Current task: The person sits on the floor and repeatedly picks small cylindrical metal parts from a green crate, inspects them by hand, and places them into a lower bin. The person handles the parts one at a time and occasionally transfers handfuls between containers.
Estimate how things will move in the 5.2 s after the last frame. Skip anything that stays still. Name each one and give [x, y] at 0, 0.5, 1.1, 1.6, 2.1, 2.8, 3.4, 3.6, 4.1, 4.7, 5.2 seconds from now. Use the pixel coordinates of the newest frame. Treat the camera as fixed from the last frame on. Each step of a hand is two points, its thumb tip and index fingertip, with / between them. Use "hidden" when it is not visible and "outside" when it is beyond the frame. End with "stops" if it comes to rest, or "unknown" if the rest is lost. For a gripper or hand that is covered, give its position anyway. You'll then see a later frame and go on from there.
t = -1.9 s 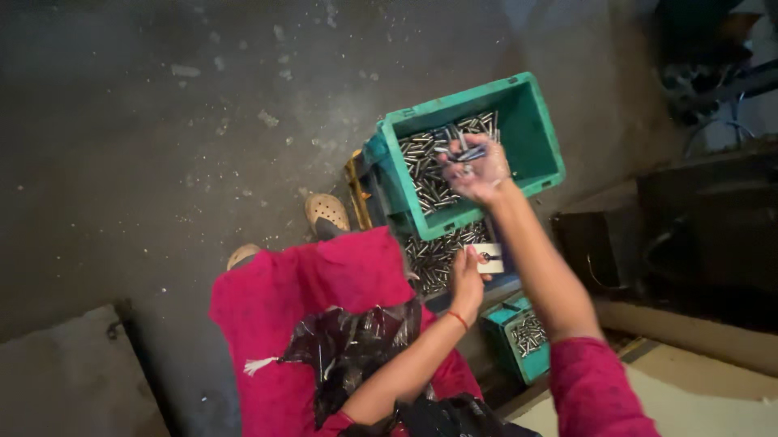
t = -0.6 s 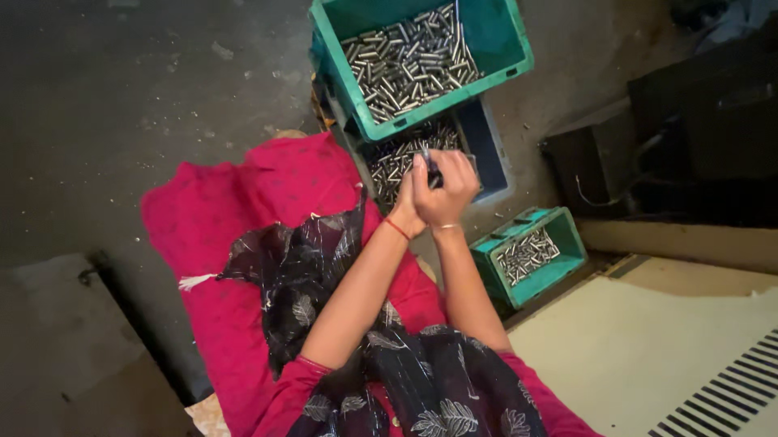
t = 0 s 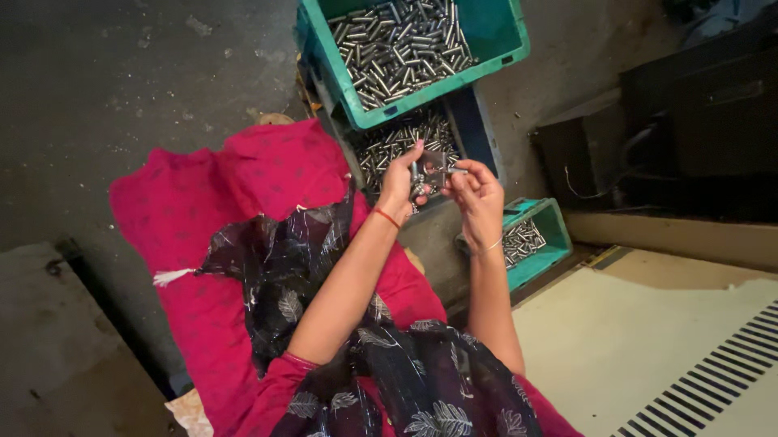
flat metal slotted gauge: [433, 168] [428, 162] [437, 173] [440, 185] [430, 163] [434, 176] [432, 168] [432, 167] [432, 165] [435, 175] [439, 178]
small steel pin: hidden hidden hidden hidden hidden hidden hidden hidden [426, 191] [443, 181] [443, 185]
left hand: [417, 141]/[427, 159] [408, 143]/[421, 161] [426, 146]/[436, 170] [438, 154]/[442, 174] [412, 137]/[424, 154] [426, 147]/[432, 169] [420, 144]/[427, 168] [423, 145]/[431, 166] [419, 143]/[430, 160] [427, 146]/[433, 172] [431, 148]/[435, 170]
right hand: [455, 175]/[457, 163] [470, 183]/[473, 156] [460, 180]/[454, 171] [449, 190]/[455, 183] [415, 201]/[426, 181] [445, 187]/[449, 176] [439, 201]/[448, 170] [420, 200]/[424, 166] [425, 198]/[427, 181] [453, 183]/[448, 176] [452, 186]/[445, 179]

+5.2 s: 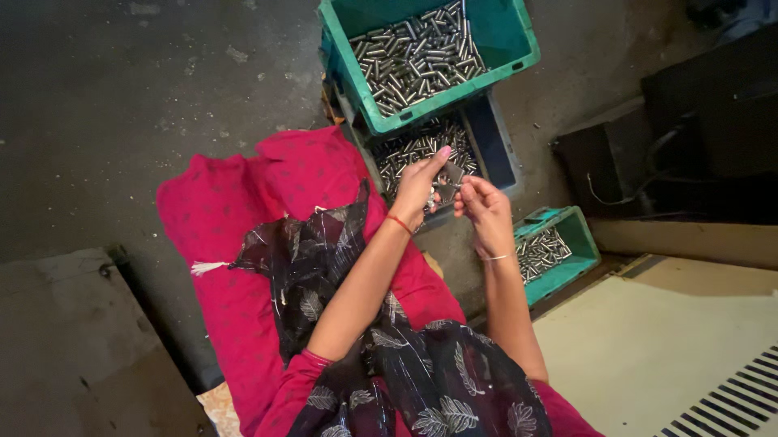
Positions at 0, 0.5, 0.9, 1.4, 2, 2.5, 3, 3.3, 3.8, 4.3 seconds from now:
flat metal slotted gauge: [451, 178] [438, 165] [447, 177] [451, 180] [422, 158] [442, 172] [449, 176] [418, 153] [426, 158] [448, 177]
handful of steel pins: [434, 194] [427, 184] [432, 193] [433, 197] [418, 182] [429, 190] [432, 192] [417, 176] [420, 178] [432, 189]
left hand: [442, 150]/[448, 171] [421, 141]/[436, 159] [435, 148]/[443, 169] [444, 150]/[448, 172] [404, 145]/[419, 158] [433, 146]/[437, 170] [438, 147]/[443, 170] [396, 132]/[418, 152] [413, 135]/[423, 157] [443, 147]/[446, 172]
right hand: [464, 186]/[457, 180] [424, 202]/[432, 187] [464, 181]/[462, 169] [465, 189]/[460, 182] [429, 196]/[431, 184] [462, 175]/[458, 167] [466, 185]/[460, 180] [456, 189]/[468, 167] [461, 187]/[452, 173] [456, 183]/[456, 176]

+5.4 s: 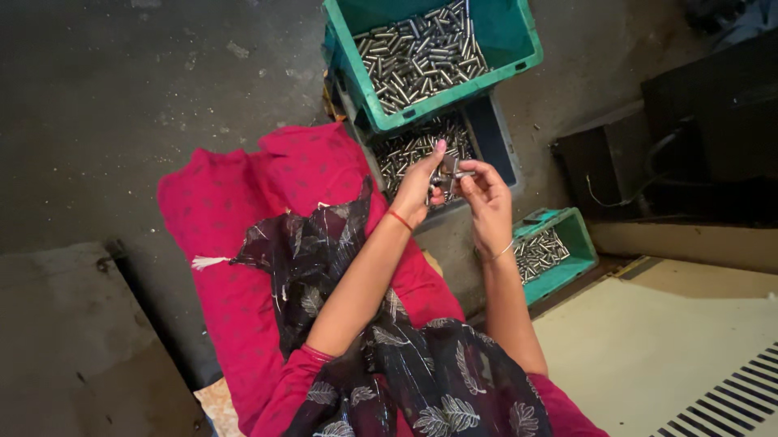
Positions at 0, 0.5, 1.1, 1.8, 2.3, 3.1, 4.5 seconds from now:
flat metal slotted gauge: [449, 172] [451, 176] [450, 167] [432, 155] [444, 165] [427, 153] [440, 167]
handful of steel pins: [434, 187] [437, 186] [438, 183] [425, 176] [433, 184] [421, 172] [430, 185]
small steel pin: [462, 174] [461, 183] [483, 197] hidden hidden hidden hidden
left hand: [437, 144]/[444, 168] [447, 146]/[444, 172] [443, 143]/[447, 169] [413, 132]/[429, 147] [436, 140]/[441, 162] [406, 129]/[426, 149] [429, 140]/[438, 164]
right hand: [464, 179]/[465, 166] [468, 182]/[463, 176] [485, 188]/[474, 196] [446, 198]/[439, 182] [467, 180]/[463, 170] [466, 193]/[469, 182] [458, 172]/[450, 166]

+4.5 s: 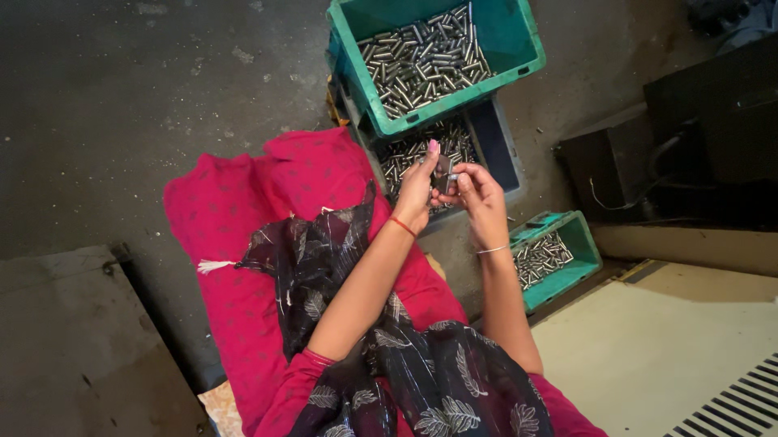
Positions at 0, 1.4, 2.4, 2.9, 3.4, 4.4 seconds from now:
flat metal slotted gauge: [442, 171] [434, 161] [434, 162] [439, 162] [441, 166] [441, 155]
small steel pin: hidden [435, 190] [476, 185] hidden hidden hidden
small steel pin: hidden hidden hidden hidden [444, 184] [462, 187]
left hand: [432, 144]/[441, 168] [412, 141]/[434, 156] [412, 138]/[433, 155] [421, 141]/[448, 159] [425, 146]/[448, 165] [424, 136]/[442, 146]
right hand: [460, 176]/[453, 170] [435, 196]/[444, 189] [472, 191]/[479, 179] [430, 202]/[441, 179] [445, 193]/[445, 191] [465, 197]/[472, 178]

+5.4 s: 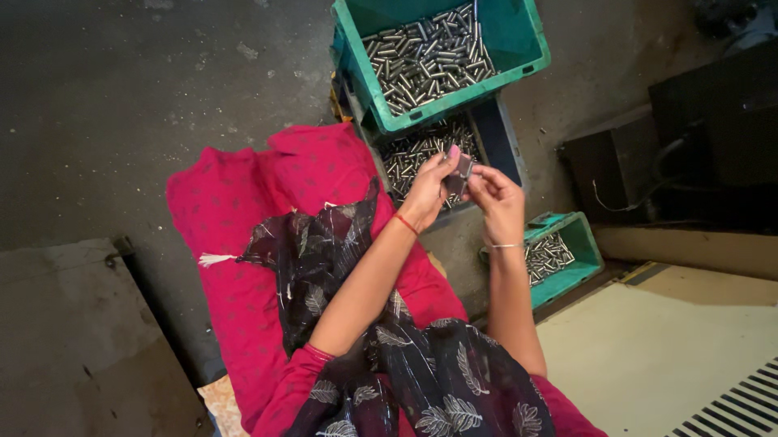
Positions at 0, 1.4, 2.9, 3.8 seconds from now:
small steel pin: [469, 175] [471, 198] [466, 182] [469, 183]
left hand: [451, 148]/[467, 159] [432, 141]/[450, 161] [444, 149]/[456, 168] [453, 151]/[460, 166]
right hand: [474, 178]/[472, 167] [474, 196]/[470, 190] [467, 189]/[462, 182] [471, 192]/[471, 183]

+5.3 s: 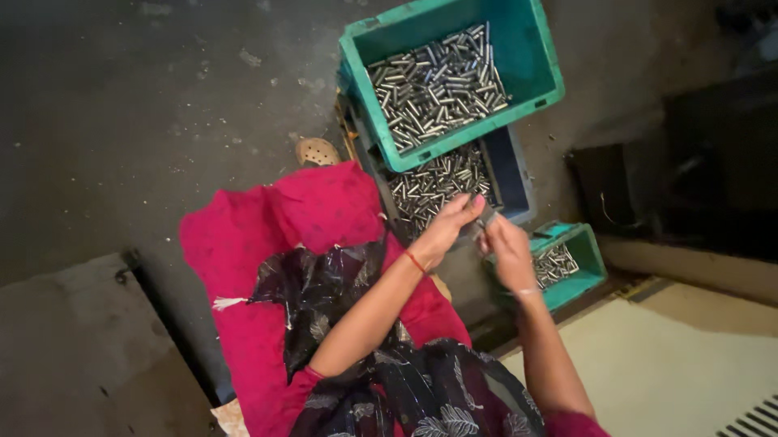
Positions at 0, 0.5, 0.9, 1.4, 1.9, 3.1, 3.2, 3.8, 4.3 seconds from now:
flat metal slotted gauge: [481, 220] [453, 202] [464, 193] [468, 186] [466, 178] [459, 195] [458, 193] [447, 174] [462, 192]
handful of steel pins: hidden hidden hidden hidden hidden [435, 74] [440, 77] [463, 205] [437, 236]
left hand: [479, 199]/[486, 206] [439, 173]/[451, 190] [449, 174]/[458, 189] [452, 168]/[462, 181] [451, 162]/[460, 173] [448, 181]/[456, 188] [441, 177]/[453, 189] [424, 179]/[438, 180] [434, 188]/[470, 202]
right hand: [492, 225]/[486, 242] [489, 109]/[491, 82] [446, 99]/[444, 31] [429, 70]/[392, 52] [422, 98]/[391, 79] [432, 52]/[421, 61] [442, 52]/[428, 53] [484, 188]/[469, 182] [424, 244]/[426, 236]

